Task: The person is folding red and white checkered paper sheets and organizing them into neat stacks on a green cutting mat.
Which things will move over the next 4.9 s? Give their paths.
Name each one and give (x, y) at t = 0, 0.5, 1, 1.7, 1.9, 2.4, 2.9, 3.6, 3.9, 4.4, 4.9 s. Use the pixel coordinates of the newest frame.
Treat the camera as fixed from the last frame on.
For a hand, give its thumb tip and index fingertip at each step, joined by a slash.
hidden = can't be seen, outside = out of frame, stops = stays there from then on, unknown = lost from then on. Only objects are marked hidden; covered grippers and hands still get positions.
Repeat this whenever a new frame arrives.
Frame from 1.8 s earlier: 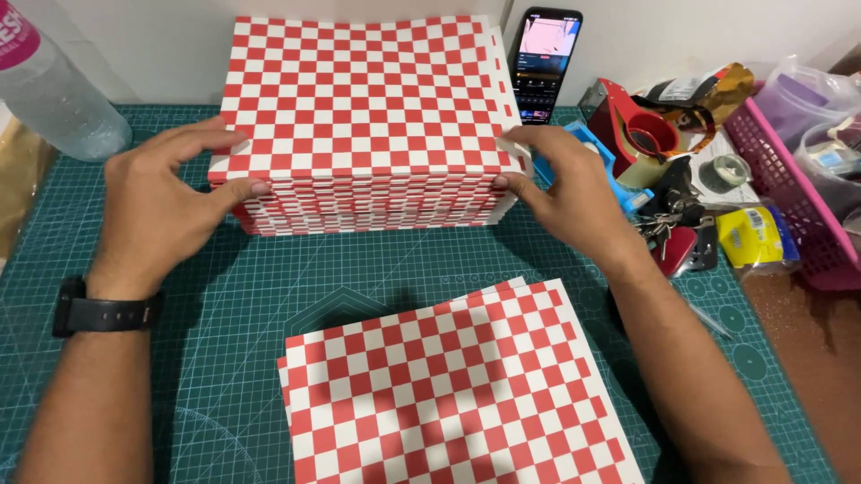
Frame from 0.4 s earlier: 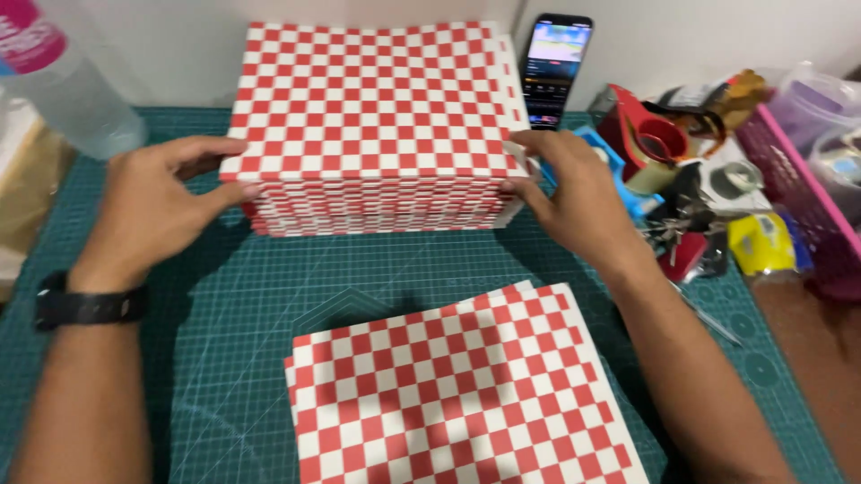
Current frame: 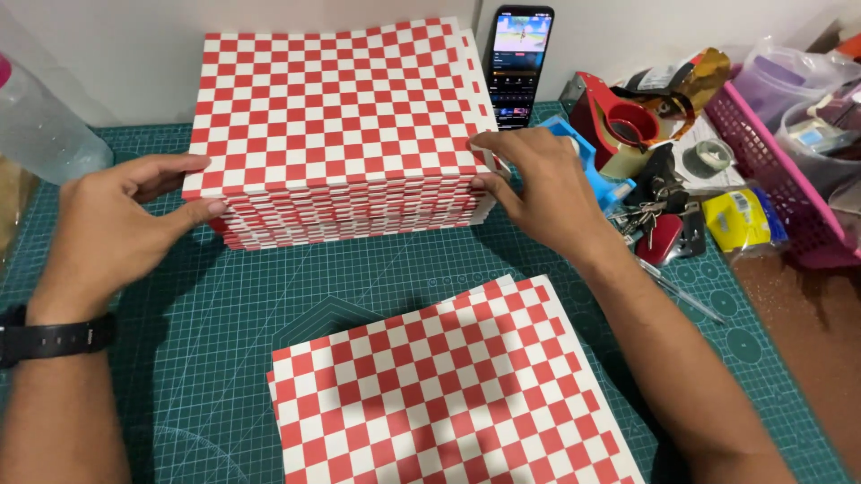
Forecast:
bunch of red and white checkered paper sheets: (444, 401) (444, 401) (444, 401) (462, 392) (467, 387) (460, 390) (460, 394) (468, 394) (466, 381) (467, 385) (468, 392)
left hand: (219, 208)/(200, 164) (217, 211)/(196, 156) (365, 288)/(377, 276) (503, 308)/(501, 300) (482, 310)/(496, 316) (495, 307)/(492, 315) (490, 306)/(506, 321) (492, 321)/(504, 317) (493, 324)/(507, 322) (497, 316)/(508, 320) (491, 314)/(506, 317)
right hand: (480, 181)/(478, 146) (473, 183)/(480, 152) (577, 296)/(576, 262) (579, 314)/(583, 293) (565, 308)/(576, 270) (579, 314)/(593, 291) (575, 310)/(590, 287) (561, 304)/(578, 265) (575, 311)/(587, 284) (561, 309)/(571, 288) (562, 309)/(573, 286)

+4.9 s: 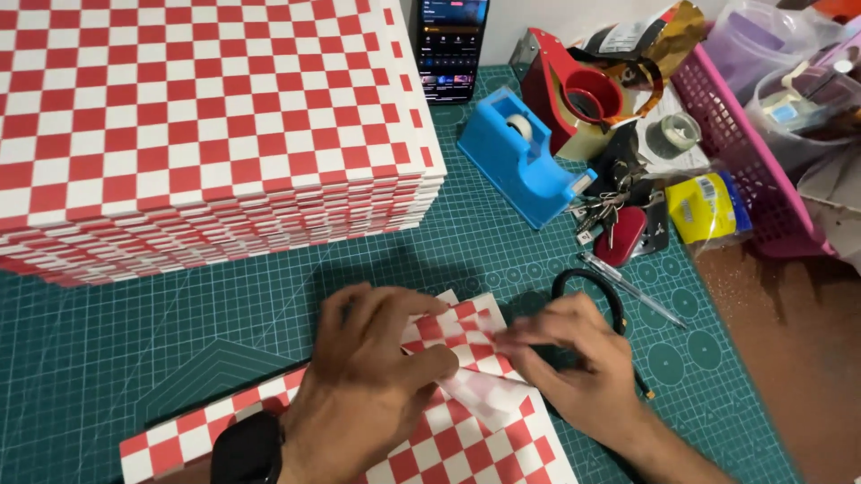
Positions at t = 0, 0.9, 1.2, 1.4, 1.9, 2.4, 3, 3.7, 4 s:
left hand: (422, 364)/(438, 373) (404, 359)/(439, 365) (408, 354)/(447, 353) (424, 363)/(440, 372) (449, 367)/(438, 373) (408, 368)/(435, 370) (419, 361)/(432, 372) (418, 360)/(442, 364) (414, 363)/(437, 369)
right hand: (509, 349)/(522, 323) (503, 342)/(513, 310) (513, 342)/(528, 308) (502, 350)/(521, 320) (503, 337)/(518, 308) (510, 338)/(528, 302) (500, 341)/(513, 317) (523, 344)/(541, 313) (504, 344)/(513, 328)

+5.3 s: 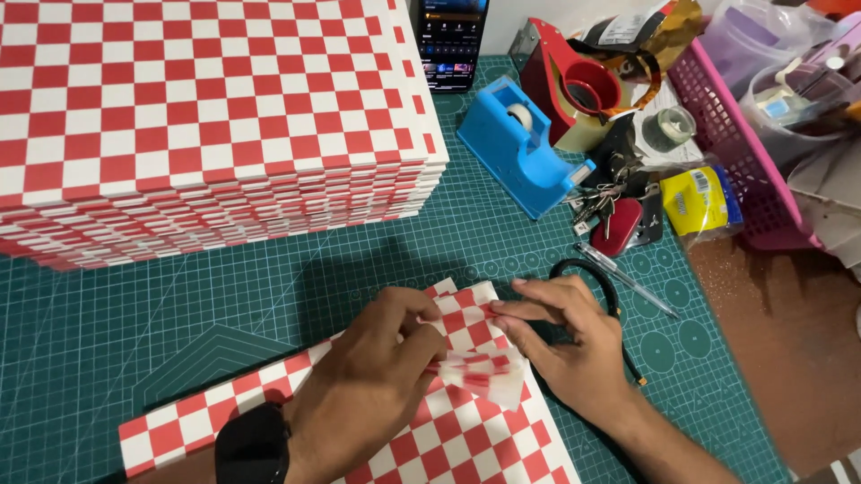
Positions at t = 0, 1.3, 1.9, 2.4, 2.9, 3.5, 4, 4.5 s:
left hand: (433, 363)/(432, 352) (433, 347)/(445, 354) (419, 350)/(449, 353) (445, 346)/(446, 355) (433, 357)/(446, 361) (418, 356)/(448, 353) (422, 356)/(446, 352) (425, 364)/(452, 360)
right hand: (501, 323)/(518, 284) (505, 337)/(512, 324) (521, 329)/(527, 303) (530, 331)/(536, 297) (529, 333)/(531, 309) (519, 325)/(530, 287) (509, 329)/(517, 289) (516, 329)/(517, 290)

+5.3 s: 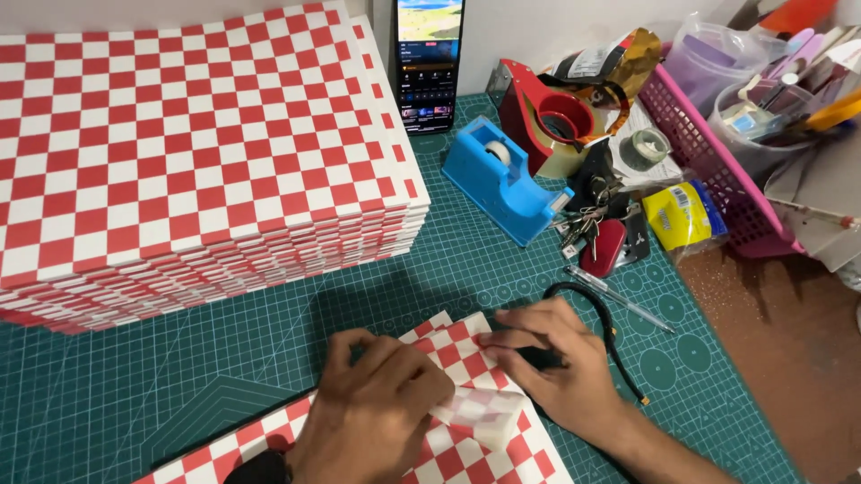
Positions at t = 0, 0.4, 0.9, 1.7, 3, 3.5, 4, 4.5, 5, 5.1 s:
left hand: (406, 387)/(432, 397) (400, 398)/(437, 396) (402, 388)/(433, 397) (418, 384)/(435, 394) (409, 390)/(433, 395) (400, 396)/(437, 396) (401, 393)/(433, 393) (412, 392)/(438, 396) stops
right hand: (494, 352)/(501, 318) (500, 352)/(505, 308) (508, 357)/(530, 298) (492, 356)/(506, 309) (497, 355)/(501, 319) stops

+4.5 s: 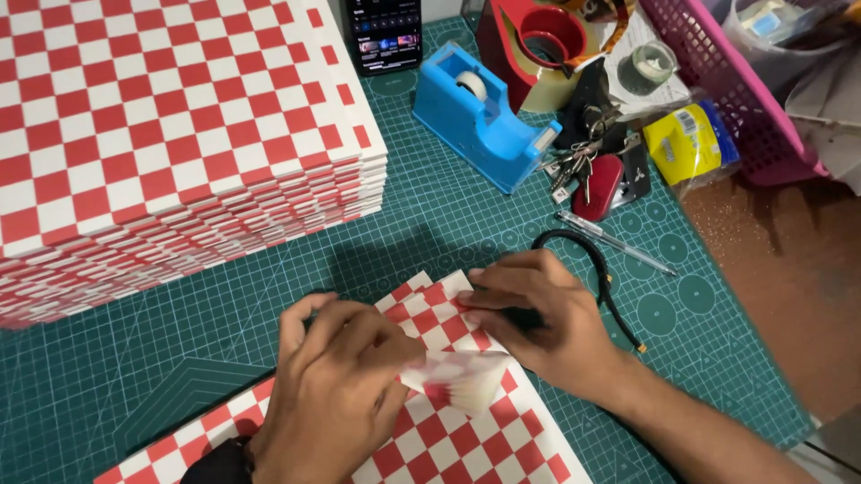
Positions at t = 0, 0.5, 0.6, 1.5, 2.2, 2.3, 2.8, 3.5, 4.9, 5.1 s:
left hand: (386, 362)/(414, 366) (401, 362)/(411, 355) (393, 361)/(409, 352) (380, 362)/(411, 358) (384, 361)/(408, 354) (389, 362)/(408, 361) (382, 377)/(413, 361) (381, 354)/(405, 350) (388, 368)/(416, 359) (380, 366)/(397, 362)
right hand: (479, 319)/(479, 280) (479, 321)/(477, 277) (473, 330)/(477, 281) (477, 314)/(477, 284) (478, 325)/(483, 293) (490, 323)/(495, 293) (490, 321)/(491, 290) (479, 311)/(480, 270) (491, 316)/(485, 293) (474, 307)/(471, 268)

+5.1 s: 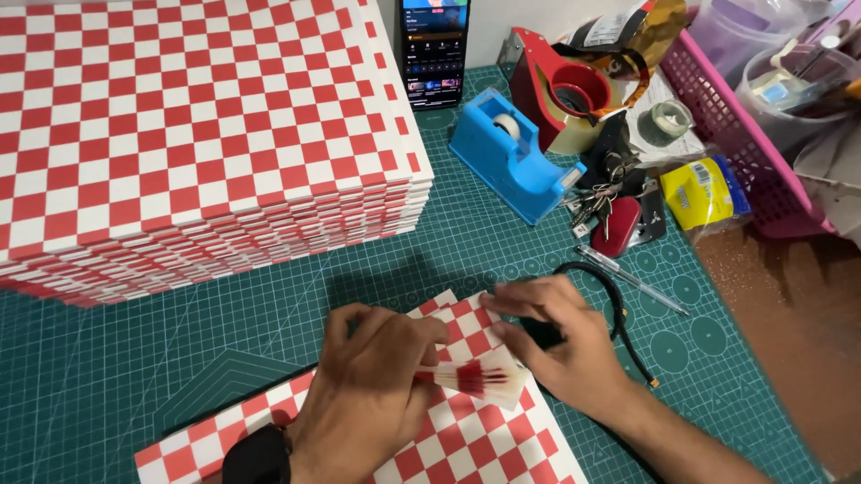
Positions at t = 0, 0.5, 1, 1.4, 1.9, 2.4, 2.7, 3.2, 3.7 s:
bunch of red and white checkered paper sheets: (409, 437) (411, 437) (409, 439) (409, 438) (413, 436) (400, 450) outside outside outside
left hand: (408, 372)/(426, 367) (405, 372)/(432, 370) (407, 369)/(434, 367) (401, 371)/(437, 359) (416, 376)/(443, 370) (447, 382)/(453, 378) (449, 386)/(456, 386) (443, 386)/(445, 373) (364, 417)/(377, 414)
right hand: (497, 325)/(497, 288) (498, 326)/(501, 293) (497, 331)/(498, 295) (506, 336)/(503, 306) (518, 365)/(512, 347) (512, 387)/(543, 353) (517, 412)/(500, 355) (521, 412)/(485, 396) (531, 384)/(491, 354)

